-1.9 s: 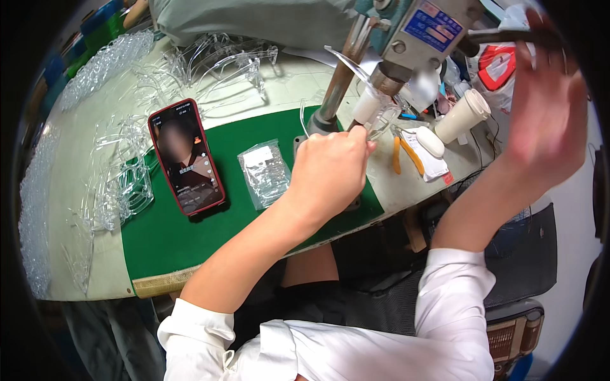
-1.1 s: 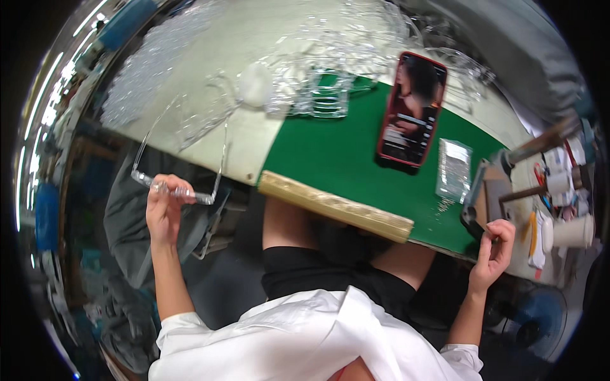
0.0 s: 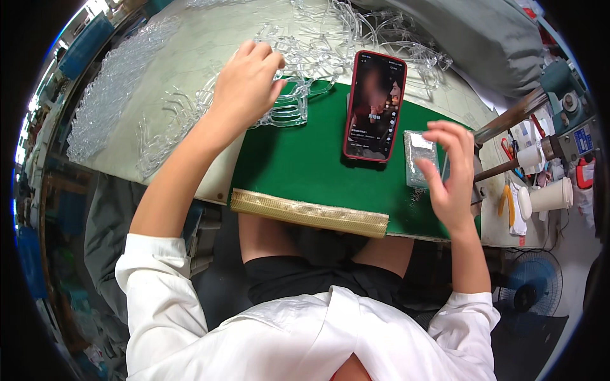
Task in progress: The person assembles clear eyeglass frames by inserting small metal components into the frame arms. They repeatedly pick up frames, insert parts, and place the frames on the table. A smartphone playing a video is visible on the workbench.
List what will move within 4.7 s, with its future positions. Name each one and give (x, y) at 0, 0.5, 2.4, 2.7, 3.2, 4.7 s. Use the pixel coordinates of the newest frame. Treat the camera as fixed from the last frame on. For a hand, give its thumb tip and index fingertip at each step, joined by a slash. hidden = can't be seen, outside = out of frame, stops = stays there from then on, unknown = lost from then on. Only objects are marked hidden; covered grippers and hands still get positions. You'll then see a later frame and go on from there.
clear eyeglass frame: (272, 65) (241, 25) (346, 216) (357, 222) (443, 244) (445, 245)
left hand: (273, 79)/(276, 70) (236, 14)/outside (368, 250)/(361, 175) (376, 269)/(381, 189) (436, 270)/(459, 207) (441, 270)/(461, 209)
right hand: (422, 159)/(431, 139) (406, 239)/(435, 204) (417, 212)/(424, 214) (415, 215)/(422, 217) (450, 252)/(464, 236) (453, 253)/(464, 234)

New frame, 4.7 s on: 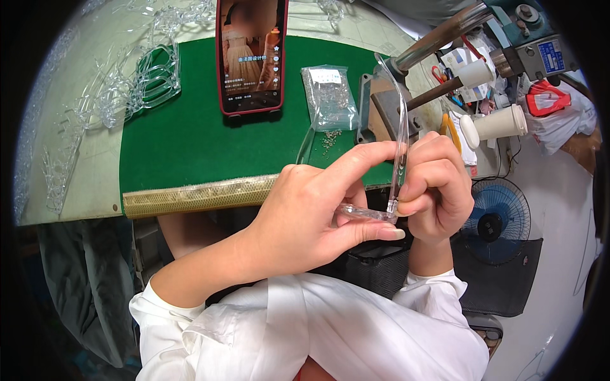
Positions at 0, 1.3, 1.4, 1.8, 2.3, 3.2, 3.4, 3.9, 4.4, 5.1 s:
clear eyeglass frame: (376, 202) (381, 201) (381, 201) (382, 198) (412, 146) (459, 83) (457, 84) (316, 139) (183, 5) (130, 140)
metal press lever with red knob: (577, 86) (577, 86) (577, 86) (577, 86) (577, 86) hidden (578, 155) hidden hidden hidden
left hand: (381, 232)/(390, 148) (388, 234)/(394, 144) (388, 234)/(395, 144) (389, 230)/(392, 139) (414, 162)/(416, 99) (450, 102)/(449, 98) (450, 101)/(451, 96) (303, 149)/(329, 122) (167, 29)/(191, 1) (100, 172)/(107, 117)
right hand: (390, 213)/(402, 182) (398, 212)/(407, 191) (397, 215)/(407, 192) (410, 208)/(424, 180) (439, 158)/(425, 137) unknown

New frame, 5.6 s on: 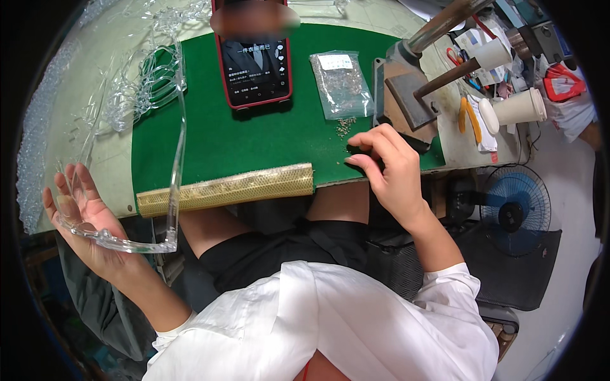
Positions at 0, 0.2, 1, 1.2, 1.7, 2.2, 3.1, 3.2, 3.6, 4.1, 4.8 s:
clear eyeglass frame: (119, 233) (126, 235) (336, 202) (383, 186) (385, 188) (383, 187) (384, 186) (384, 186) (387, 185) (399, 179) (471, 84)
left hand: (62, 199)/(53, 186) (68, 207)/(65, 177) (367, 243)/(336, 116) (408, 223)/(398, 122) (414, 217)/(399, 126) (416, 220)/(399, 124) (418, 222)/(399, 119) (418, 220)/(399, 115) (421, 225)/(401, 113) (430, 212)/(404, 101) (453, 109)/(434, 103)
right hand: (356, 155)/(358, 143) (347, 150)/(352, 142) (384, 131)/(385, 132) (406, 188)/(416, 160) (403, 192)/(417, 164) (406, 193)/(415, 159) (399, 194)/(416, 164) (399, 192)/(415, 164) (399, 197)/(427, 154) (410, 187)/(427, 141) (495, 81)/(483, 77)

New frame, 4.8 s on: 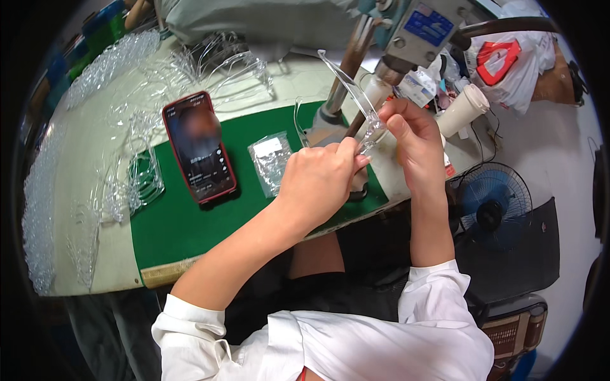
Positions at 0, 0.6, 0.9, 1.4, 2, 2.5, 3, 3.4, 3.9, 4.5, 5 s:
clear eyeglass frame: (362, 133) (376, 112) (382, 110) (143, 293) (96, 309) (82, 255) hidden hidden hidden hidden hidden
clear eyeglass frame: hidden hidden hidden hidden hidden hidden (124, 163) (116, 138) (86, 125) (71, 186) (138, 239)
stack of clear eyeglass frames: (135, 181) (135, 181) (135, 181) (135, 181) (135, 181) (135, 181) (135, 181) (147, 188) (144, 204) stops
metal press lever with red knob: (519, 25) (514, 26) (530, 81) hidden hidden hidden hidden hidden hidden hidden hidden
left hand: (362, 158)/(344, 160) (379, 134)/(363, 141) (385, 136)/(368, 142) (149, 299)/(157, 294) (89, 314)/(94, 302) (91, 253)/(100, 254) (132, 161)/(125, 170) (106, 130)/(112, 143) (67, 136)/(76, 140) (70, 211)/(75, 160) (168, 291)/(130, 197)
right hand: (384, 118)/(378, 118) (561, 73)/(544, 32) (541, 107)/(544, 79) (287, 211)/(277, 192) (278, 178)/(268, 153) (304, 220)/(305, 213) (300, 237)/(299, 230) (297, 236)/(292, 227) (300, 245)/(297, 207) (305, 250)/(298, 213) (306, 216)/(304, 212)

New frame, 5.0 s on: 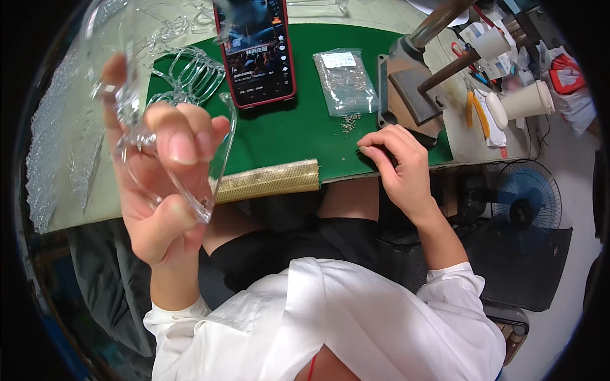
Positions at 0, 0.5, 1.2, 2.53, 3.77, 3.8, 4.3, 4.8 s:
clear eyeglass frame: (143, 138) (198, 190) (217, 193) (371, 186) (383, 187) (383, 186) (383, 186) (382, 178)
left hand: (186, 235)/(145, 71) (242, 198)/(197, 147) (167, 237)/(187, 97) (380, 206)/(374, 111) (393, 223)/(394, 128) (390, 220)/(394, 126) (386, 215)/(389, 121) (382, 199)/(385, 110)
right hand: (369, 151)/(369, 145) (362, 154)/(368, 150) (353, 135)/(360, 133) (394, 184)/(408, 163) (396, 193)/(415, 168) (397, 191)/(415, 166) (404, 197)/(414, 163) (400, 181)/(413, 153)

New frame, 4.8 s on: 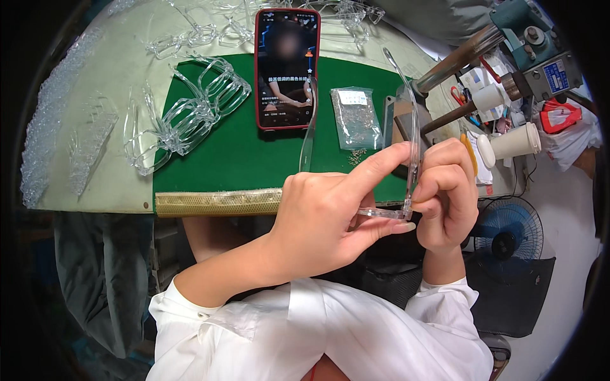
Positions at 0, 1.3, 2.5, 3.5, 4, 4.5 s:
left hand: (384, 224)/(396, 149) (390, 233)/(395, 153) (386, 217)/(386, 141) (395, 228)/(395, 148) (393, 229)/(392, 149) (409, 242)/(403, 151)
right hand: (406, 207)/(416, 186) (402, 211)/(417, 191) (408, 194)/(414, 179) (417, 208)/(425, 185) (411, 208)/(421, 187) (414, 226)/(416, 196)

